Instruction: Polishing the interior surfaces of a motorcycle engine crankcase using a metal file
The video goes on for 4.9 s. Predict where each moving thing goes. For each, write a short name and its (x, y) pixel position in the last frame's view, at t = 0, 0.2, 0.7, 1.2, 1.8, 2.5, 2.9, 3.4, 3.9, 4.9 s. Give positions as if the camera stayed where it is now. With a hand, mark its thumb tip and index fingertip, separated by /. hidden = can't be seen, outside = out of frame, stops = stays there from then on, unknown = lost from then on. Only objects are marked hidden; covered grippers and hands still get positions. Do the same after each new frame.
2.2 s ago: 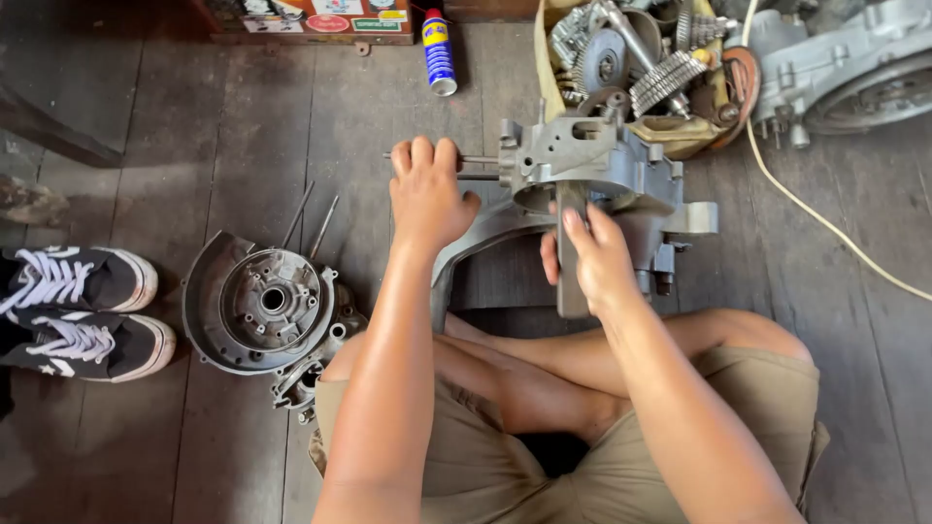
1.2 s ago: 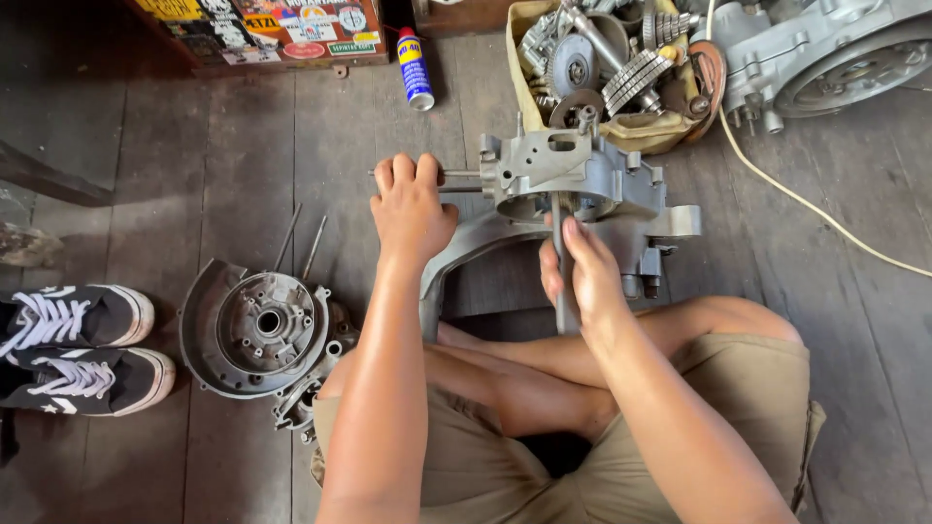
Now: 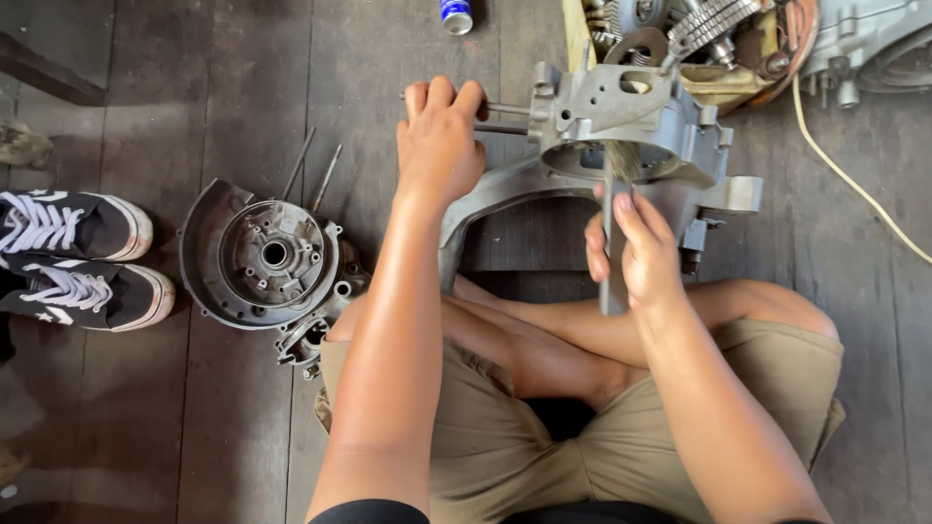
grey-handled wire brush: (615, 215) (615, 229) (594, 214) (583, 202) (614, 321) (609, 310) (600, 246) (603, 219) (611, 213) (606, 184)
left hand: (456, 143)/(474, 117) (457, 142)/(471, 117) (455, 136)/(467, 116) (454, 139)/(466, 112) (467, 146)/(479, 92) (485, 152)/(483, 82) (483, 154)/(483, 92) (477, 158)/(478, 100) (477, 157)/(471, 109) (476, 163)/(471, 127)
right hand: (625, 198)/(596, 191) (627, 217)/(596, 207) (601, 204)/(582, 203) (585, 171)/(578, 175) (611, 335)/(603, 333) (611, 320)/(591, 317) (589, 260)/(583, 218) (596, 228)/(583, 175) (602, 219)/(588, 177) (595, 185)/(583, 168)

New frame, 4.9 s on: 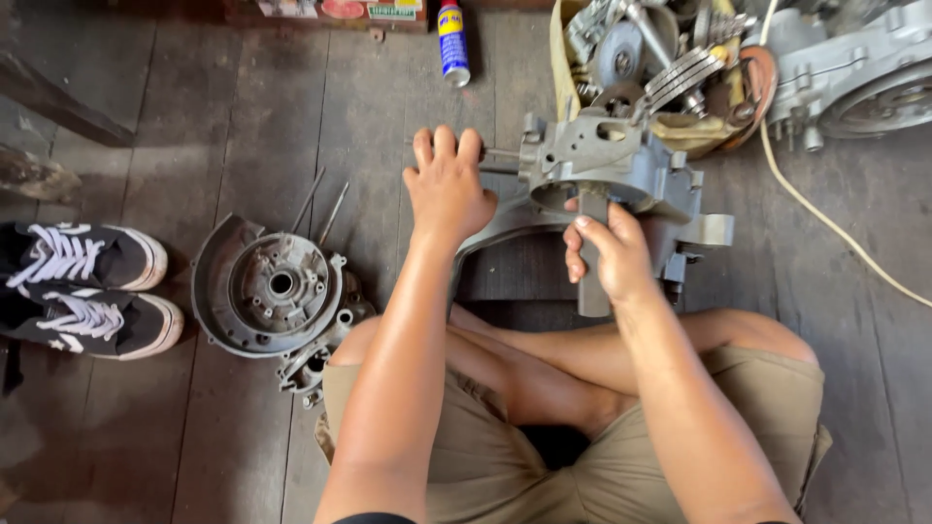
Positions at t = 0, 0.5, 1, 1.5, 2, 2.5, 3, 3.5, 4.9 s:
grey-handled wire brush: (593, 220) (595, 242) (579, 255) (578, 245) (572, 220) (577, 231) (588, 239) (581, 226) (570, 235)
silver crankcase half with long arm and studs: (603, 188) (585, 196) (567, 196) (581, 210) (574, 205) (576, 211) (576, 210) (579, 211) (585, 208)
left hand: (474, 199)/(470, 167) (469, 198)/(458, 166) (456, 194)/(450, 163) (464, 200)/(453, 178) (460, 194)/(454, 173) stops
right hand: (582, 221)/(571, 205) (578, 233)/(569, 252) (566, 251)/(558, 239) (565, 233)/(552, 217) (566, 230)/(569, 197) (571, 243)/(580, 204) (581, 252)/(586, 208) (570, 243)/(580, 206) (560, 266)/(575, 201)

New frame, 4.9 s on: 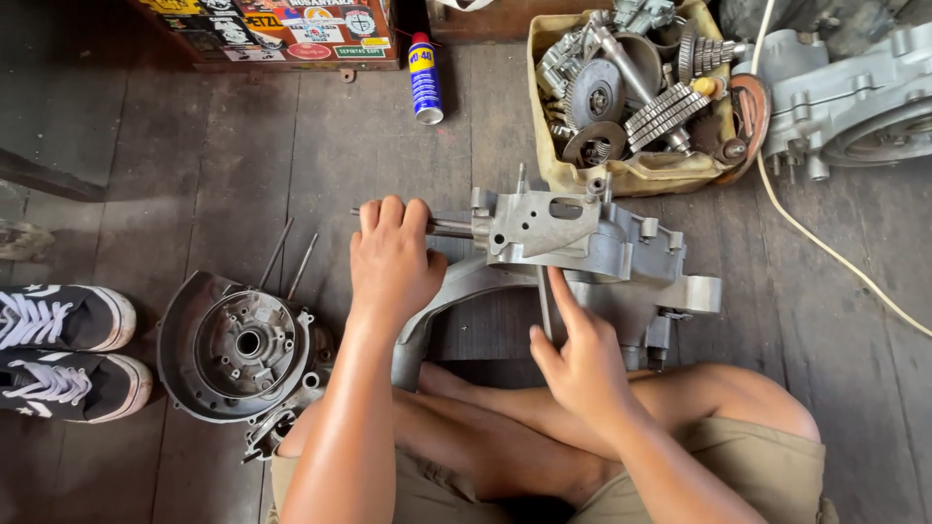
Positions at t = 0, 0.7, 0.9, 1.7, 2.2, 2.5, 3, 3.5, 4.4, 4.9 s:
grey-handled wire brush: (546, 303) (547, 274) (568, 313) (546, 319) (539, 308) (539, 302) (546, 323) (551, 300) (560, 294) (536, 344)
right hand: (537, 336)/(549, 265) (548, 302)/(550, 249) (575, 350)/(567, 280) (541, 361)/(555, 284) (531, 342)/(556, 267) (533, 337)/(548, 262) (542, 362)/(559, 280) (537, 334)/(556, 265) (554, 326)/(563, 260) (522, 381)/(548, 306)

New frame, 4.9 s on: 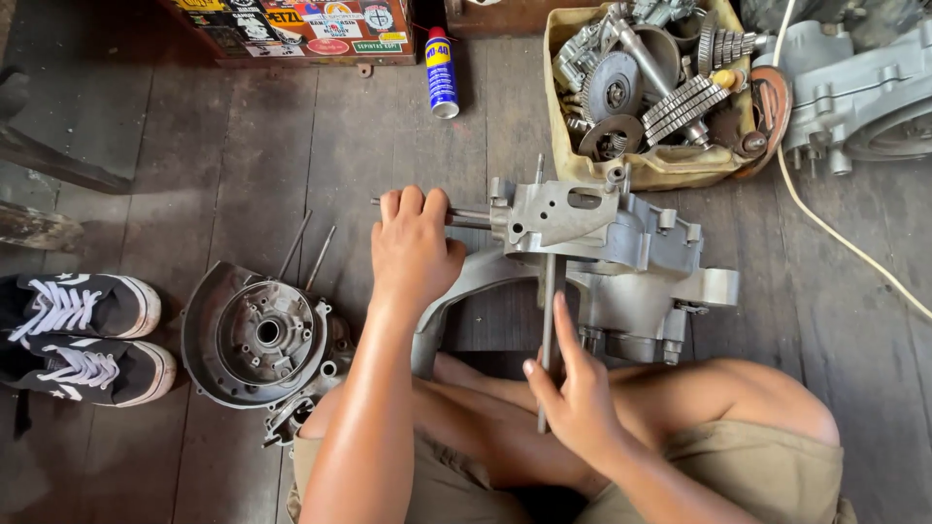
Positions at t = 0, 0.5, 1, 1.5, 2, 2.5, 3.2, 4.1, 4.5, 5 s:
grey-handled wire brush: (548, 333) (559, 308) (563, 275) (567, 275) (566, 308) (553, 306) (568, 280) (576, 280) (585, 271) (567, 297)
right hand: (533, 370)/(560, 296) (545, 339)/(571, 281) (545, 298)/(574, 245) (549, 304)/(578, 242) (551, 344)/(574, 276) (526, 330)/(524, 311) (537, 284)/(545, 292) (555, 270)/(561, 278) (572, 272)/(572, 273) (555, 296)/(559, 300)

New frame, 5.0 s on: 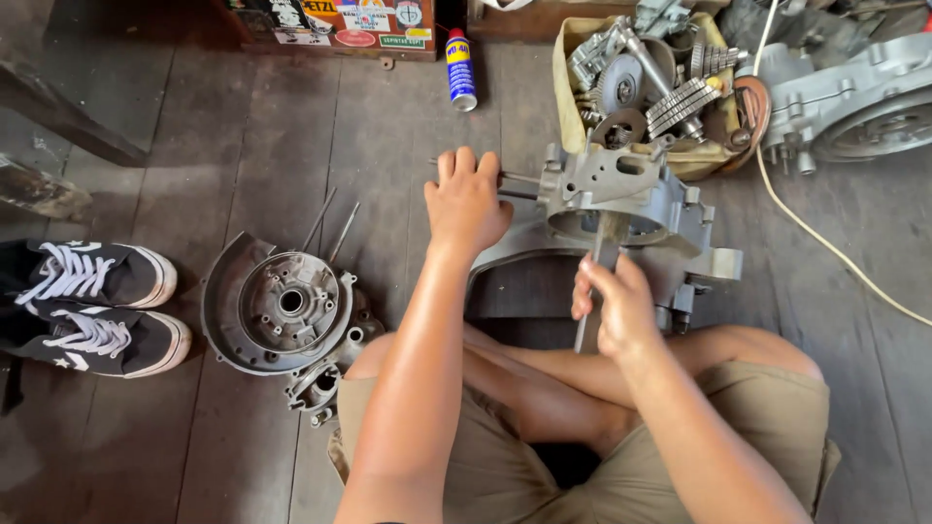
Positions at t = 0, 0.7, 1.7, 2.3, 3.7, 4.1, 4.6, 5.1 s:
grey-handled wire brush: (596, 262) (592, 233) (587, 272) (604, 257) (605, 276) (593, 298) (569, 327) (593, 294)
right hand: (586, 261)/(588, 266) (574, 232)/(582, 243) (565, 274)/(571, 286) (585, 249)/(590, 261) (586, 276)/(584, 285) (566, 304)/(570, 310) (554, 342)/(548, 311) (583, 299)/(580, 286)

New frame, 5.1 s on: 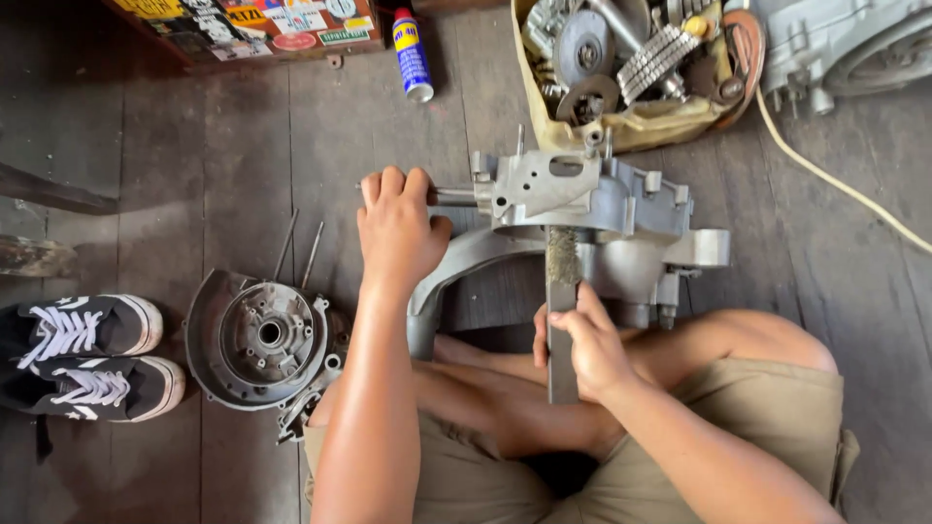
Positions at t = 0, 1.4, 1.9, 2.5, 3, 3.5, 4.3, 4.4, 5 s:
grey-handled wire brush: (562, 301) (561, 258) (554, 275) (554, 271) (559, 259) (558, 271) (555, 281) (558, 257) (556, 282)
right hand: (550, 309)/(548, 292) (547, 283)/(548, 260) (538, 296)/(539, 272) (537, 291)/(539, 270) (543, 277)/(546, 253) (540, 289)/(541, 273) (539, 303)/(542, 285) (542, 279)/(542, 258) (540, 304)/(542, 283)

